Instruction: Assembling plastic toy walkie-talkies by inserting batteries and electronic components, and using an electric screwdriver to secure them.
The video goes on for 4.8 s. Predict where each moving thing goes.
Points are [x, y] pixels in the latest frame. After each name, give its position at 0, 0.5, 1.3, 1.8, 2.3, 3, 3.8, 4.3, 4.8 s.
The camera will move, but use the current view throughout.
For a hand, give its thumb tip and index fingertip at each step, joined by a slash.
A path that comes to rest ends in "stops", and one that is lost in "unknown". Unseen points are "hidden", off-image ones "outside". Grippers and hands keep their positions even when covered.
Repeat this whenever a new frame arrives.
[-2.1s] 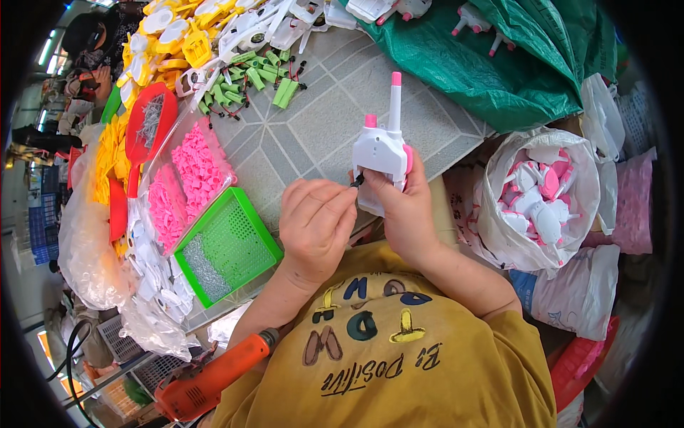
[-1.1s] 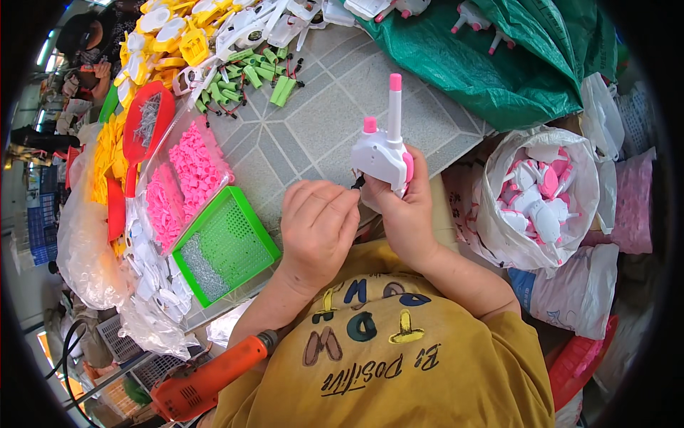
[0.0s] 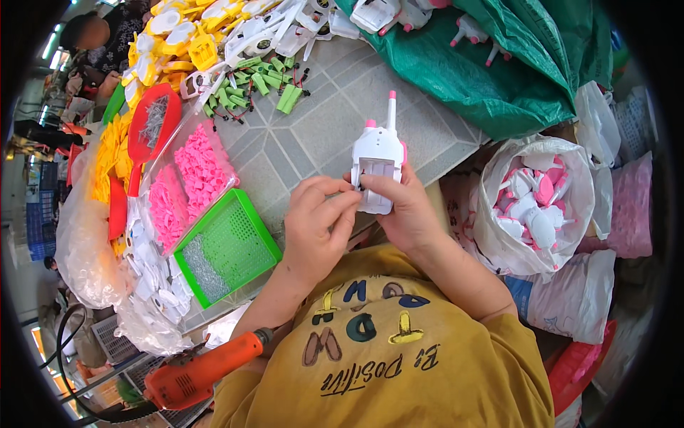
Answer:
white and pink toy walkie-talkie: [377, 160] [394, 142] [362, 154] [364, 154] [362, 158] [369, 144] [355, 152] [345, 157] [349, 150]
green battery pack with wire: hidden [335, 200] [360, 184] [364, 186] [369, 193] [376, 167] [366, 171] [358, 177] [361, 174]
left hand: [348, 200]/[352, 190] [343, 205]/[328, 179] [366, 188]/[355, 165] [359, 186]/[354, 168] [363, 189]/[360, 177] [340, 184]/[309, 148] [348, 197]/[334, 169] [349, 200]/[331, 173] [330, 191]/[322, 166]
right hand: [365, 178]/[370, 145] [376, 170]/[383, 131] [374, 204]/[361, 140] [380, 204]/[364, 139] [380, 208]/[361, 144] [367, 170]/[362, 128] [356, 183]/[352, 136] [346, 195]/[342, 136] [355, 179]/[343, 133]

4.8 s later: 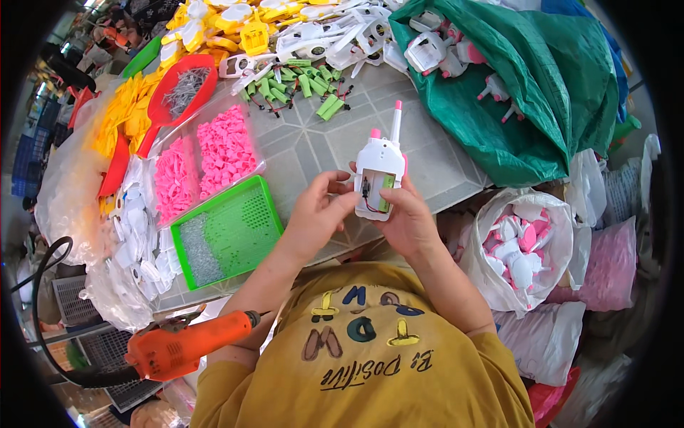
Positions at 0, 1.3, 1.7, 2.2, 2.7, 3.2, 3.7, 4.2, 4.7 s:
white and pink toy walkie-talkie: [381, 168] [379, 165] [381, 166] [382, 176] [378, 179] [371, 180] [357, 180] [337, 210] [322, 210]
orange electric screwdriver: [187, 345] [187, 345] [187, 345] [187, 345] [187, 345] [187, 345] [187, 345] [187, 345] [165, 324]
green battery pack with wire: [386, 190] [391, 176] [388, 182] [388, 187] hidden hidden hidden hidden hidden
white plastic battery cover: hidden hidden [300, 286] [368, 207] [367, 205] [362, 205] [353, 202] [328, 210] [302, 219]
left hand: [355, 199]/[347, 176] [155, 272]/[132, 265] [284, 301]/[280, 272] [357, 220]/[347, 187] [356, 218]/[348, 190] [357, 225]/[345, 200] [338, 221]/[345, 192] [331, 237]/[306, 200] [202, 324]/[163, 271]
right hand: [383, 193]/[376, 152] [371, 190]/[369, 155] [366, 189]/[372, 152] [412, 167]/[374, 160] [406, 180]/[368, 171] [365, 194]/[365, 166] [371, 180]/[352, 173] [358, 228]/[333, 198] [323, 234]/[304, 212]

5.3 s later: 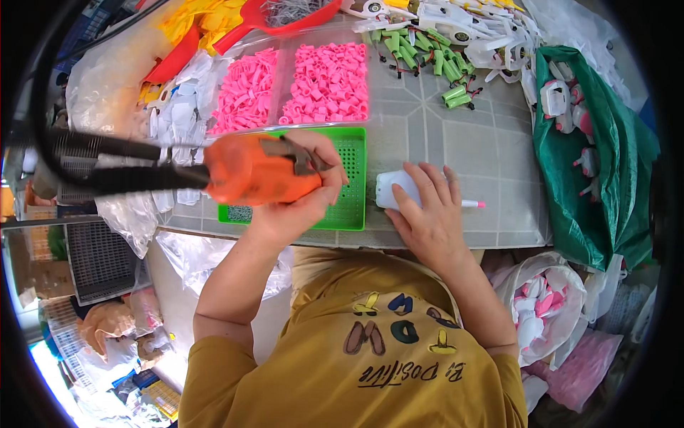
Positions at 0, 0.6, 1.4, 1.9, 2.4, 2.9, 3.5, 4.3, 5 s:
white and pink toy walkie-talkie: [409, 190] [408, 191] [407, 192] [411, 191] [433, 188] [470, 236] [544, 313] hidden hidden
white and pink toy walkie-talkie: [555, 98] [555, 98] [555, 98] [555, 98] [555, 98] [555, 98] [555, 98] [555, 98] [535, 173]
orange electric screwdriver: [262, 169] [261, 193] [285, 190] [323, 157] [345, 389] stops
white plastic battery cover: [389, 189] [389, 189] [389, 189] [398, 186] [421, 178] [466, 228] hidden hidden hidden
left hand: [331, 193]/[325, 157] [331, 198]/[325, 171] [370, 196]/[361, 164] [393, 189]/[391, 172] [404, 206]/[421, 160] [438, 233]/[462, 203] [457, 239]/[470, 236] [455, 234]/[462, 228] [462, 109]/[463, 95]

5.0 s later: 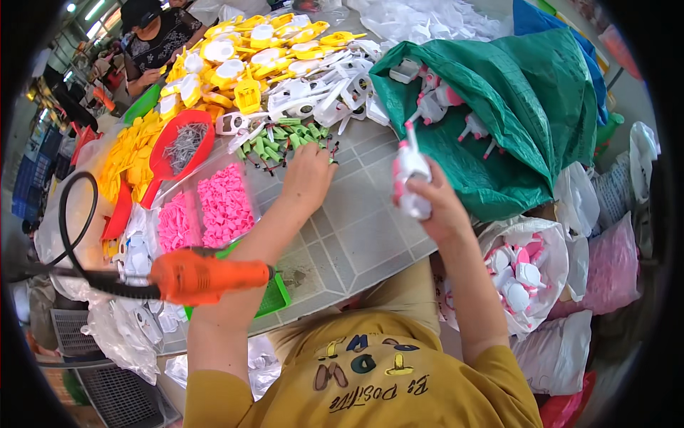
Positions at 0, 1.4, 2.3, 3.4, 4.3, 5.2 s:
white and pink toy walkie-talkie: [413, 180] [376, 235] [374, 238] [377, 237] [381, 228] [373, 229]
left hand: [331, 169]/[326, 157] [342, 264]/[343, 249] [351, 262]/[346, 255] [353, 262]/[351, 252] [339, 266]/[348, 255] [357, 258]/[357, 236]
right hand: [409, 181]/[412, 155] [366, 240]/[371, 218] [366, 241]/[371, 224] [368, 244]/[376, 220] [364, 251]/[377, 212] [370, 256]/[371, 211]

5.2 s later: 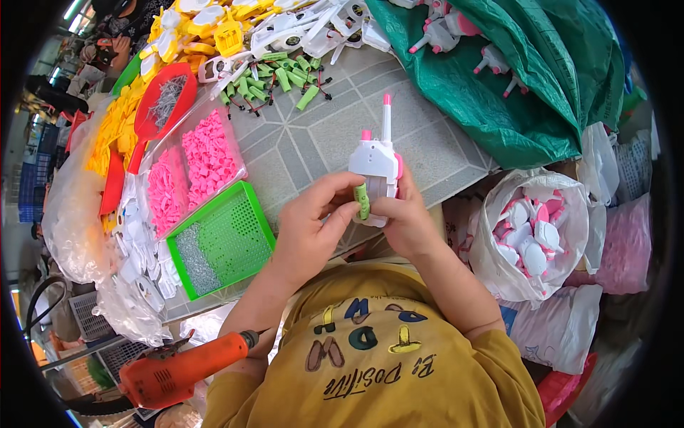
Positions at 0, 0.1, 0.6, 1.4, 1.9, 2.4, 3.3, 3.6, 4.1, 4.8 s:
white and pink toy walkie-talkie: [374, 171] [373, 172] [369, 173] [368, 171] [357, 167] [373, 158] [367, 163] [363, 156] [364, 171] [353, 185]
green battery pack with wire: [362, 200] [367, 201] [374, 195] [375, 218] [368, 186] [386, 182] [379, 178] [371, 174] [366, 192] hidden
white plastic battery cover: hidden hidden hidden hidden hidden hidden hidden [236, 324] [323, 273] [337, 207]
left hand: [354, 207]/[355, 179] [362, 208]/[363, 181] [366, 207]/[364, 195] [364, 214]/[359, 197] [296, 207]/[283, 178] [149, 247]/[141, 240] [135, 256]/[126, 257] [229, 332]/[217, 310] [330, 301]/[306, 252] [358, 230]/[312, 197]
right hand: [371, 204]/[374, 149] [379, 203]/[374, 148] [385, 206]/[368, 152] [368, 183]/[368, 152] [361, 186]/[352, 144] [377, 168]/[367, 134] [376, 182]/[368, 131] [363, 178]/[359, 127] [373, 176]/[364, 137] [369, 189]/[353, 157]

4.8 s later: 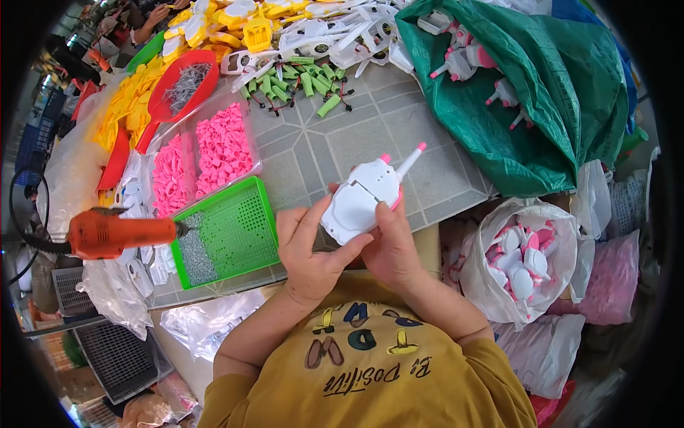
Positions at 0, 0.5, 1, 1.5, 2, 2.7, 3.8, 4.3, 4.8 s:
white and pink toy walkie-talkie: [367, 194] [368, 196] [366, 198] [350, 209] [354, 218] [356, 220] [326, 213] stops
orange electric screwdriver: [120, 232] [120, 232] [120, 232] [120, 232] [120, 232] [120, 232] [120, 232] [163, 247] [177, 256]
white plastic battery cover: [349, 213] [346, 214] [353, 216] [333, 218] [338, 224] [338, 226] [306, 219] stops
left hand: [365, 237]/[327, 201] [360, 236]/[322, 202] [354, 238]/[336, 198] [335, 240]/[315, 204] [333, 249]/[327, 211] [324, 244]/[340, 218] [166, 235]/[154, 210] [233, 243]/[212, 213] [243, 241]/[228, 224]
right hand: [384, 199]/[368, 168] [359, 212]/[382, 169] [367, 206]/[380, 169] [407, 182]/[398, 164] [393, 187]/[385, 177] [391, 190]/[378, 179] [316, 238]/[300, 200] [314, 239]/[292, 211] [314, 240]/[293, 209]

